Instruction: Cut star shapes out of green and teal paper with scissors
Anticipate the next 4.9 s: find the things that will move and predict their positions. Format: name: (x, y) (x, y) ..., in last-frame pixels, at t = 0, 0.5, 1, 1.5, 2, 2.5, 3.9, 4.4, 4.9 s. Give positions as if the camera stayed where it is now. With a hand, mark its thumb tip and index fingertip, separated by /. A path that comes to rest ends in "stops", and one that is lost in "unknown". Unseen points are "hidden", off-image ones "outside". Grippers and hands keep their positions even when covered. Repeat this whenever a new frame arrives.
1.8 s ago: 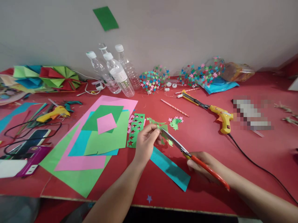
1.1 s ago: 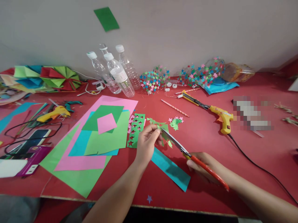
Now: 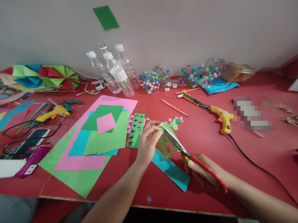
scissors with red and yellow handles: (188, 156) (188, 155) (188, 156) (189, 155) (189, 155) (191, 148) (205, 139) (215, 135) (211, 126)
light green paper with star cutouts: (166, 140) (167, 136) (169, 135) (169, 136) (169, 138) (170, 141) (184, 151) (191, 143) (189, 139)
left hand: (160, 131)/(161, 136) (161, 130)/(161, 135) (161, 132)/(161, 139) (161, 132)/(160, 140) (160, 133)/(159, 140) (160, 132)/(160, 139) (168, 130)/(167, 134) (176, 123)/(173, 126) (186, 134)/(183, 129)
right hand: (187, 161)/(192, 176) (187, 160)/(193, 176) (187, 163)/(195, 176) (185, 162)/(196, 174) (182, 163)/(194, 171) (186, 153)/(190, 164) (195, 147)/(198, 148) (204, 142)/(204, 141) (200, 130)/(201, 134)

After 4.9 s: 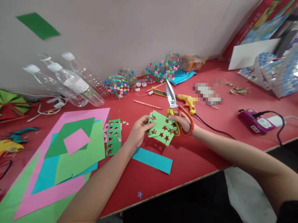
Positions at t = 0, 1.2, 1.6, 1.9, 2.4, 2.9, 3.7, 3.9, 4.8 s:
scissors with red and yellow handles: (176, 110) (174, 116) (174, 116) (172, 118) (172, 120) (173, 116) (178, 115) (175, 117) (172, 126)
light green paper with star cutouts: (162, 128) (159, 131) (150, 114) (145, 114) (135, 109) (158, 124) (159, 126) (146, 117) (133, 113)
left hand: (158, 124)/(156, 121) (161, 127)/(161, 123) (151, 112)/(151, 111) (146, 111)/(143, 109) (141, 109)/(137, 113) (162, 123)/(161, 120) (164, 124)/(165, 123) (155, 116)/(155, 119) (142, 110)/(141, 111)
right hand: (168, 117)/(171, 120) (167, 125)/(172, 126) (168, 120)/(174, 126) (167, 126)/(175, 131) (166, 128)/(174, 130) (169, 127)/(174, 128) (169, 126)/(174, 128) (167, 125)/(173, 129) (166, 135)/(178, 136)

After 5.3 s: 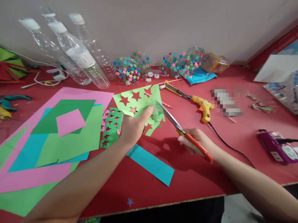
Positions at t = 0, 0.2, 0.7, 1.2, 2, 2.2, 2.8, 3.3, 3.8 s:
light green paper with star cutouts: (141, 107) (141, 107) (143, 109) (143, 109) (144, 113) (144, 113) (143, 114) (143, 115) (147, 118)
left hand: (153, 107)/(151, 109) (153, 107)/(150, 111) (153, 110)/(146, 118) (154, 109)/(149, 114) (155, 112)/(155, 111) (155, 112)/(156, 111) (154, 113)/(153, 115) (155, 114)/(154, 119) (154, 122)/(159, 115)
right hand: (175, 141)/(184, 146) (174, 140)/(185, 145) (175, 141)/(184, 146) (174, 141)/(184, 147) (173, 143)/(182, 149) (175, 143)/(180, 149) (175, 144)/(180, 149) (172, 143)/(182, 149) (176, 142)/(177, 155)

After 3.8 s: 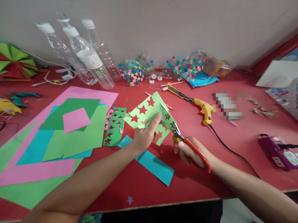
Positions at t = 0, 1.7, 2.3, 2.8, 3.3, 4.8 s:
scissors with red and yellow handles: (180, 136) (180, 137) (183, 134) (186, 129) (181, 137) (183, 133)
light green paper with star cutouts: (150, 118) (152, 117) (149, 111) (160, 103) (153, 117) (147, 92)
left hand: (156, 122)/(161, 116) (161, 124)/(165, 120) (158, 111)/(157, 120) (146, 101)/(159, 112) (169, 125)/(166, 114) (152, 105)/(150, 111)
right hand: (178, 142)/(178, 155) (174, 141)/(179, 154) (177, 139)/(182, 152) (183, 131)/(182, 148) (174, 142)/(179, 154) (176, 141)/(182, 150)

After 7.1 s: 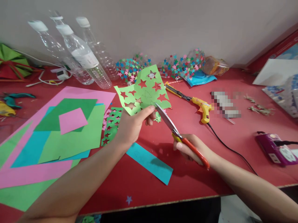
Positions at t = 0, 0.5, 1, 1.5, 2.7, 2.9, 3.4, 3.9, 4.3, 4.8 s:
light green paper with star cutouts: (144, 93) (145, 93) (147, 95) (147, 95) (146, 98) (145, 96) (146, 94) (148, 102) (148, 105) (146, 99)
left hand: (154, 106)/(153, 114) (154, 106)/(154, 114) (156, 108)/(154, 116) (156, 109)/(153, 118) (155, 110)/(154, 126) (152, 110)/(149, 125) (150, 109)/(146, 123) (161, 110)/(161, 127) (163, 111)/(162, 127) (156, 111)/(157, 126)
right hand: (173, 144)/(179, 152) (172, 143)/(182, 151) (172, 142)/(183, 151) (172, 142)/(183, 150) (177, 141)/(180, 152) (178, 142)/(180, 151) (177, 141)/(182, 150) (177, 140)/(175, 157) (174, 141)/(175, 156) (173, 143)/(180, 153)

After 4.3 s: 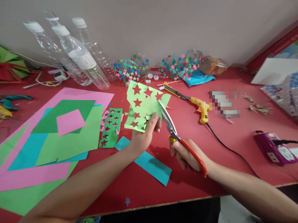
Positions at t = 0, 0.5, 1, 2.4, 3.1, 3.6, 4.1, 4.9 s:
light green paper with star cutouts: (146, 105) (144, 99) (150, 95) (152, 90) (156, 91) (156, 91) (156, 91) (155, 96)
left hand: (160, 112)/(160, 128) (154, 111)/(155, 126) (149, 107)/(149, 116) (149, 106)/(151, 119) (149, 105)/(150, 113) stops
right hand: (172, 141)/(174, 156) (171, 143)/(179, 154) (173, 139)/(179, 152) (173, 148)/(175, 154) (171, 145)/(180, 153) (169, 145)/(180, 153) (169, 145)/(181, 153) (170, 144)/(182, 150)

